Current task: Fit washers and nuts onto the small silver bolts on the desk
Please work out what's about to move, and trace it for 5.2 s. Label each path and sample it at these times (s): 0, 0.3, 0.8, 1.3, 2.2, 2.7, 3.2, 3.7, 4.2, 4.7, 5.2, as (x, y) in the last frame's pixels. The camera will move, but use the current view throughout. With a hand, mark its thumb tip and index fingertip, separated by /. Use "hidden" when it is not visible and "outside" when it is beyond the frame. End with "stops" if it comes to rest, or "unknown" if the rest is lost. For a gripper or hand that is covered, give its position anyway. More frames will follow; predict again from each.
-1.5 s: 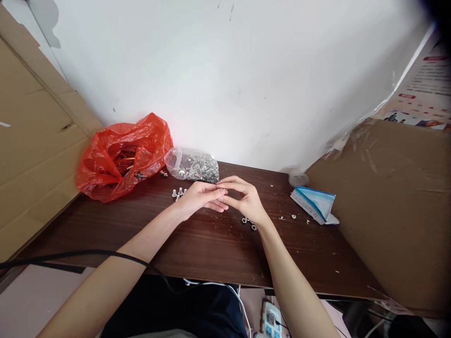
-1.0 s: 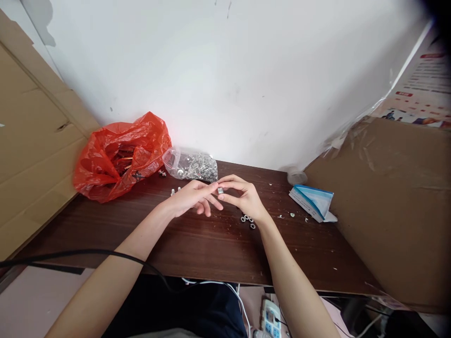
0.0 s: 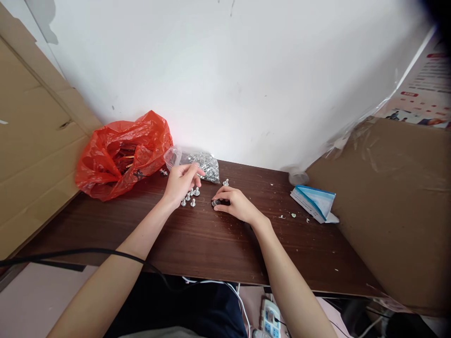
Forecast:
small silver bolt: (193, 202) (193, 202) (193, 202) (193, 202) (193, 202) (193, 202) (193, 202) (197, 200) (201, 199) (204, 197) (205, 198)
small silver nut: hidden hidden hidden hidden hidden hidden (240, 206) hidden hidden hidden (208, 198)
left hand: (201, 163)/(205, 176) (205, 166)/(208, 178) (206, 168)/(209, 179) (204, 166)/(208, 178) (201, 165)/(207, 177) (206, 178)/(201, 189) (189, 202)/(194, 208) (192, 201)/(198, 206) (203, 198)/(199, 200) (206, 200)/(203, 200) (208, 200)/(203, 201)
right hand: (214, 207)/(211, 203) (215, 207)/(211, 202) (214, 208)/(211, 202) (214, 209)/(211, 202) (217, 209)/(215, 202) (215, 209)/(213, 202) (235, 182)/(234, 191) (239, 205)/(236, 202) (242, 206)/(237, 202) (241, 203)/(237, 199) (210, 200)/(207, 198)

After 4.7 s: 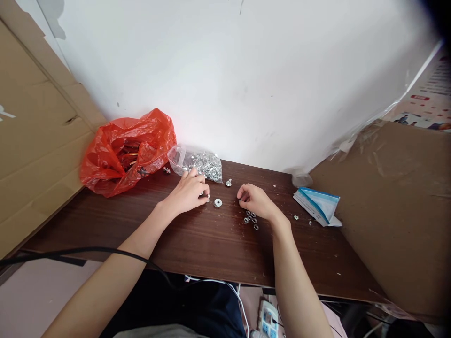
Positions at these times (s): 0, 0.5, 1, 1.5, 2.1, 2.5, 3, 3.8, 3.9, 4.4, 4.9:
small silver bolt: (207, 196) (207, 196) (205, 196) (205, 196) (218, 182) (220, 180) (219, 182) stops
small silver nut: hidden (211, 196) (207, 196) (208, 197) (221, 182) (222, 180) (221, 181) (221, 183) (219, 183) (218, 185) hidden
left hand: (209, 199)/(206, 199) (210, 199)/(205, 200) (208, 200)/(202, 199) (207, 198)/(202, 200) (219, 188)/(219, 188) (219, 184)/(221, 187) (219, 184)/(221, 183) (216, 183)/(221, 182) (217, 183)/(220, 184) (215, 184)/(217, 187) (219, 186)/(219, 188)
right hand: (243, 203)/(239, 199) (213, 199)/(210, 197) (212, 198)/(207, 196) (212, 199)/(206, 197) (225, 184)/(225, 187) (228, 184)/(226, 185) (229, 183)/(226, 185) (222, 185)/(220, 181) (222, 186)/(219, 184) (220, 188)/(220, 182) (223, 184)/(221, 182)

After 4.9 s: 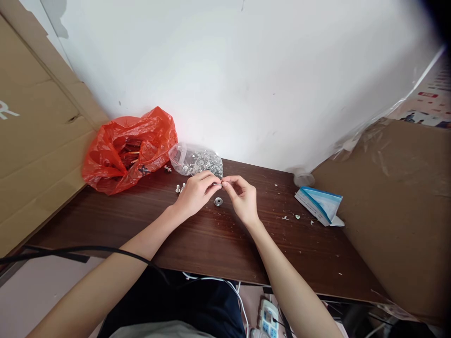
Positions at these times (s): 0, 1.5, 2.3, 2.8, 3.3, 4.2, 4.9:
right hand: (223, 183)/(222, 181) (224, 181)/(218, 184) (226, 181)/(223, 198) (225, 180)/(224, 179) (225, 180)/(222, 190) (232, 177)/(225, 192) (222, 182)/(220, 178)

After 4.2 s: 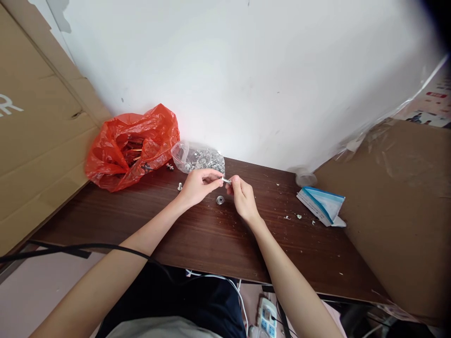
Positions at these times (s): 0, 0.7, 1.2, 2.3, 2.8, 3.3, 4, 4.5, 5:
left hand: (224, 182)/(224, 178) (220, 182)/(221, 176) (220, 182)/(221, 181) (222, 179)/(222, 177) stops
right hand: (234, 175)/(227, 190) (225, 180)/(223, 176) (222, 182)/(221, 177) (221, 183)/(224, 173) (223, 181)/(226, 176) (224, 182)/(228, 177) (222, 184)/(228, 180) stops

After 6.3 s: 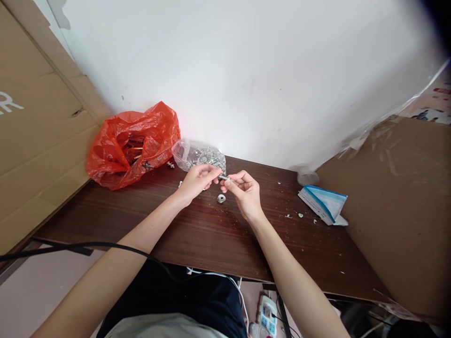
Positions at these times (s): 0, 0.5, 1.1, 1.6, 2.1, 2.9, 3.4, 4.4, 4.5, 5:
left hand: (225, 170)/(223, 176) (225, 179)/(225, 176) (224, 178)/(224, 179) (223, 178)/(222, 176) (224, 177)/(223, 174) (225, 179)/(226, 176) (226, 181)/(227, 178) stops
right hand: (225, 182)/(231, 181) (229, 177)/(230, 176) (230, 175)/(232, 177) (227, 178)/(232, 180) (225, 180)/(227, 173) (227, 180)/(227, 180) (227, 180)/(228, 183) (226, 182)/(227, 183) (232, 178)/(230, 191) (229, 180)/(229, 192)

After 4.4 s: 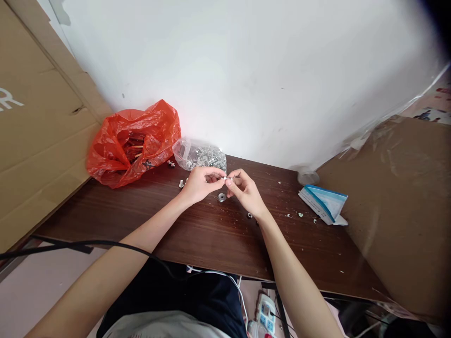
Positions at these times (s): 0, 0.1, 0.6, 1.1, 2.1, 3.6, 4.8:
right hand: (227, 181)/(228, 182) (233, 177)/(230, 190) (230, 179)/(229, 191) (230, 179)/(230, 189) (228, 180)/(231, 186) (228, 178)/(228, 175) (233, 175)/(230, 189)

